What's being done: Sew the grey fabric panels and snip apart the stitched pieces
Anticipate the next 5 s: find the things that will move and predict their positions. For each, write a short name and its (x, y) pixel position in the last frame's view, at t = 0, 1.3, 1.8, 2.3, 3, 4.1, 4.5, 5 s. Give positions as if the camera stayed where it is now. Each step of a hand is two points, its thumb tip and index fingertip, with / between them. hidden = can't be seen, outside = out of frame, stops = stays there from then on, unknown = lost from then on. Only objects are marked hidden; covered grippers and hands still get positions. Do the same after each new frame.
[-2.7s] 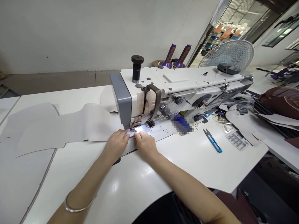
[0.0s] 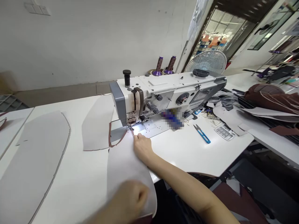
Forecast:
grey fabric panel: (128, 171) (130, 170) (131, 170) (132, 168) (129, 158) (121, 136) (119, 131) (118, 131)
left hand: (143, 187)/(145, 194) (128, 136)/(132, 132) (128, 136)/(132, 132) (128, 138)/(131, 134) (127, 136)/(129, 132) (126, 137)/(130, 131) (130, 137)/(135, 132) (130, 137)/(134, 132)

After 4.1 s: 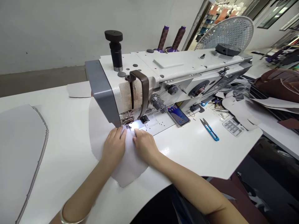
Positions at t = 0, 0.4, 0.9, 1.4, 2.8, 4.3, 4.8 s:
grey fabric panel: (114, 137) (112, 132) (110, 132) (105, 126) (100, 114) (101, 109) (100, 110)
left hand: (121, 138)/(126, 130) (126, 138)/(132, 132) (126, 138)/(130, 132) (124, 137)/(129, 130) (125, 139)/(128, 134) (115, 134)/(115, 129) (109, 130)/(113, 127)
right hand: (136, 137)/(135, 137) (135, 138)/(134, 139) (133, 139)/(131, 138) (133, 137)/(130, 137) (131, 137)/(130, 137) (126, 140)/(125, 138) (128, 140)/(129, 141)

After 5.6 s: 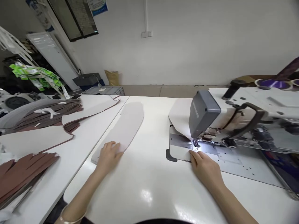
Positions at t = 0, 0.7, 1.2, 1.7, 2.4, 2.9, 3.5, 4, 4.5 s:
grey fabric panel: (122, 131) (124, 128) (127, 132) (148, 130) (143, 144) (151, 144) (148, 144) (147, 145) (144, 144)
left hand: (123, 150)/(124, 144) (110, 145)/(110, 147) (149, 125)/(150, 128) (184, 156)/(194, 155) (191, 151)/(197, 154) (192, 150)/(205, 149) (193, 151)/(203, 150) (192, 148)/(199, 146) (193, 148)/(199, 145)
right hand: (194, 155)/(191, 153) (194, 156)/(191, 153) (194, 153)/(190, 156) (192, 163)/(195, 163) (207, 162)/(203, 160) (202, 156)/(200, 158) (203, 158)/(198, 156) (201, 155)/(197, 154) (201, 155)/(198, 155)

